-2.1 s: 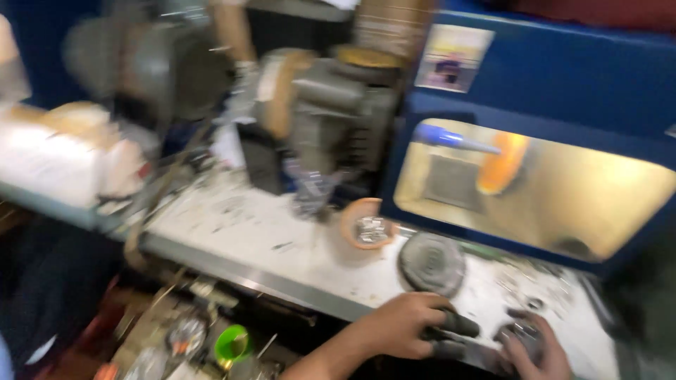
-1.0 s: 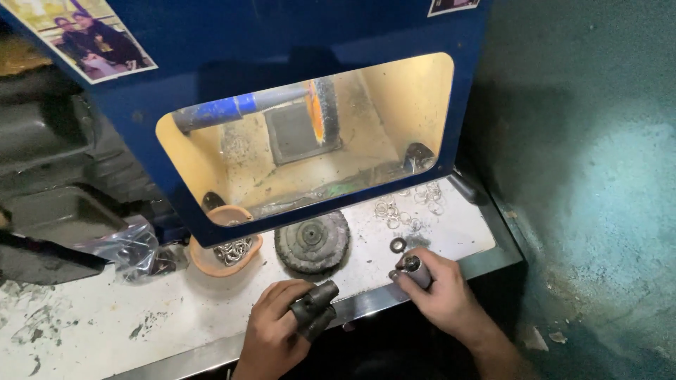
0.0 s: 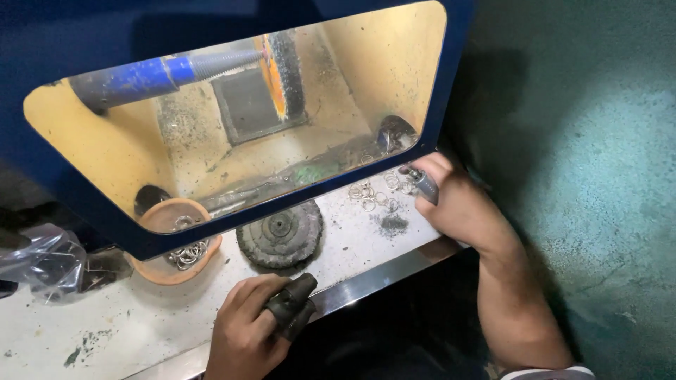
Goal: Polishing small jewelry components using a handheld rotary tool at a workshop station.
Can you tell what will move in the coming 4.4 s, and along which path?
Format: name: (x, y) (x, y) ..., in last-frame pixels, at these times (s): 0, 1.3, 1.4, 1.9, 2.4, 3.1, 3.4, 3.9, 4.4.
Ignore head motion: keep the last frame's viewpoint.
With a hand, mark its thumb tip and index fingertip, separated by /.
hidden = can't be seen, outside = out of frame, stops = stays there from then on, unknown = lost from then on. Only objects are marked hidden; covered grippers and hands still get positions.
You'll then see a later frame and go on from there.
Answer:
grey handheld rotary tool: (424, 185) (441, 183) (441, 185) (412, 170) (406, 169) (423, 183) (429, 180) (424, 169) (323, 225)
left hand: (280, 318)/(278, 304) (339, 247)/(357, 216) (327, 253)/(354, 223) (305, 290)/(281, 292) (307, 292)/(294, 273) (305, 294)/(284, 289) (296, 291)/(280, 290) (302, 295)/(282, 289) (295, 291)/(273, 258)
right hand: (419, 199)/(411, 170) (425, 196)/(430, 168) (426, 196)/(432, 168) (393, 171)/(394, 147) (391, 168)/(387, 142) (408, 196)/(409, 174) (412, 192)/(417, 175) (408, 179)/(412, 160) (318, 244)/(301, 206)

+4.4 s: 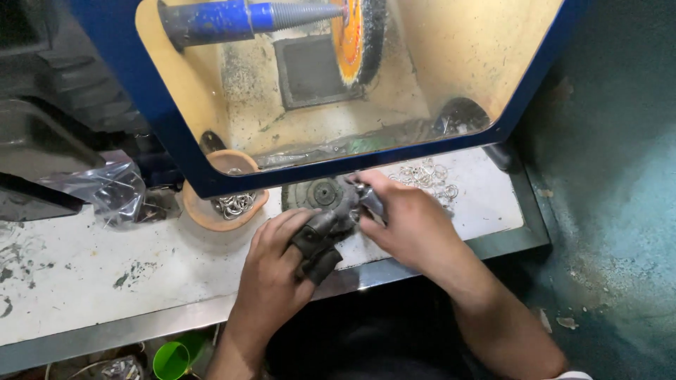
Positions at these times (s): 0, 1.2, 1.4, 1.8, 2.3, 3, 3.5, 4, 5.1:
grey handheld rotary tool: (371, 201) (386, 196) (418, 196) (459, 177) (458, 184) (402, 184) (390, 196) (379, 186) (377, 192)
small silver ring: hidden (352, 222) (351, 222) (350, 223) (350, 221) (342, 220) (342, 239) (346, 219) hidden
left hand: (336, 260)/(321, 223) (359, 235)/(343, 214) (349, 237)/(336, 223) (353, 234)/(335, 214) (350, 230)/(336, 209) (352, 241)/(329, 229) (356, 254)/(333, 234) (333, 241)/(323, 224) (347, 231)/(322, 227)
right hand: (363, 218)/(351, 178) (362, 221)/(374, 174) (387, 218)/(411, 165) (429, 193)/(457, 155) (437, 198)/(455, 158) (393, 197)/(402, 163) (363, 218)/(382, 175) (359, 215)/(378, 180) (353, 226)/(381, 172)

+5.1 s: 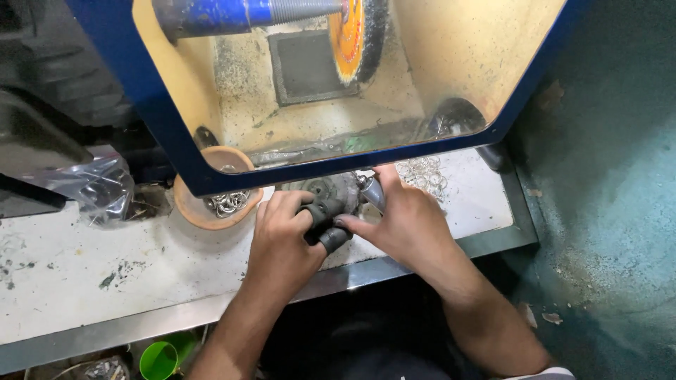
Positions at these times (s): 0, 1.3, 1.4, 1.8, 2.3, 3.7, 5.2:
grey handheld rotary tool: (372, 191) (409, 175) (402, 180) (374, 191) (398, 214) (388, 217) (387, 220)
left hand: (342, 230)/(316, 226) (335, 231)/(320, 227) (325, 232)/(323, 225) (328, 233)/(325, 226) (347, 233)/(329, 225) (338, 228)/(333, 225) (329, 220)/(335, 217)
right hand: (347, 225)/(376, 171) (400, 181)/(418, 167) (390, 182)/(411, 169) (351, 223)/(377, 174) (385, 222)/(394, 205) (371, 225)/(382, 209) (368, 228)/(382, 210)

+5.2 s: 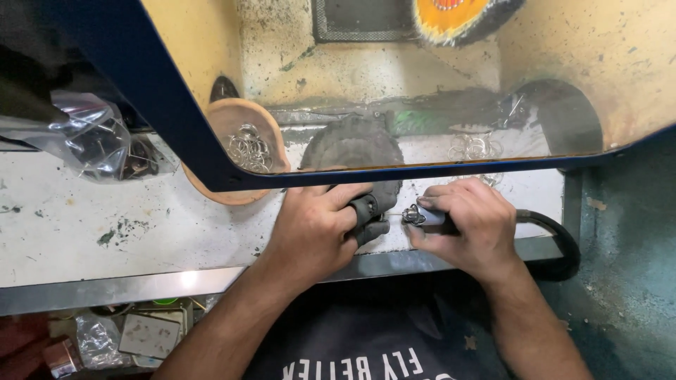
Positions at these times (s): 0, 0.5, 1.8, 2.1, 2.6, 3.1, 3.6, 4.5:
left hand: (366, 214)/(374, 212) (389, 222)/(374, 212) (372, 219)/(373, 213) (357, 221)/(366, 217) (364, 221)/(368, 217) (355, 223)/(366, 218) (371, 220)/(371, 216) (379, 227)/(366, 217)

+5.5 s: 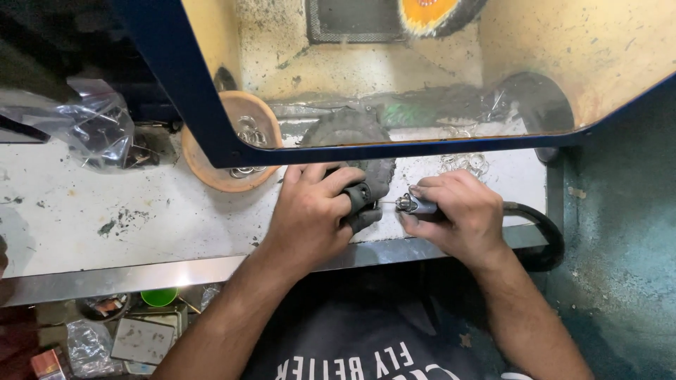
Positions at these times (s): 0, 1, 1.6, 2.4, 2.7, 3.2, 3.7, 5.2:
grey handheld rotary tool: (421, 206) (460, 203) (466, 211) (411, 279) (380, 252) (401, 268) (396, 266) (375, 246)
large clear plastic bag of silver rings: hidden hidden hidden hidden hidden outside outside (134, 230)
left hand: (365, 210)/(362, 204) (365, 213)/(362, 205) (245, 197)/(231, 174) (406, 234)/(411, 221) (410, 271)/(395, 227) (426, 276)/(413, 260) (405, 288)/(413, 267) (397, 270)/(405, 252)
right hand: (396, 211)/(415, 193) (436, 195)/(468, 191) (444, 205)/(469, 193) (456, 340)/(464, 299) outside outside outside (389, 280)/(402, 251)

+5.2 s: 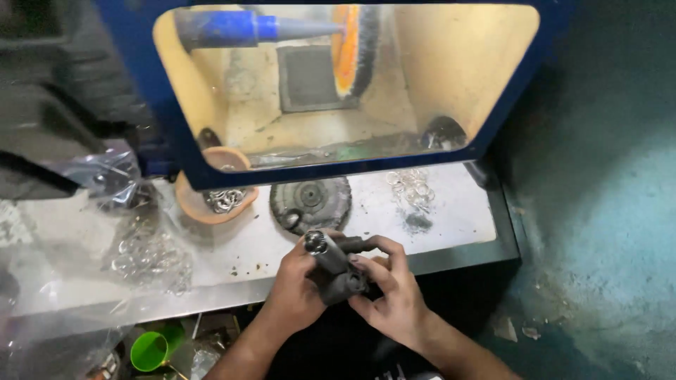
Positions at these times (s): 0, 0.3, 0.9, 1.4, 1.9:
grey handheld rotary tool: (330, 255) (370, 269) (474, 236) (484, 224) (463, 188)
left hand: (347, 272)/(353, 257) (358, 287)/(354, 251) (292, 303)/(294, 278) (309, 268)/(317, 247) (325, 267)/(322, 252)
right hand: (349, 292)/(354, 259) (378, 292)/(389, 263) (444, 238)/(450, 235) (458, 225)/(474, 217) (446, 193)/(463, 177)

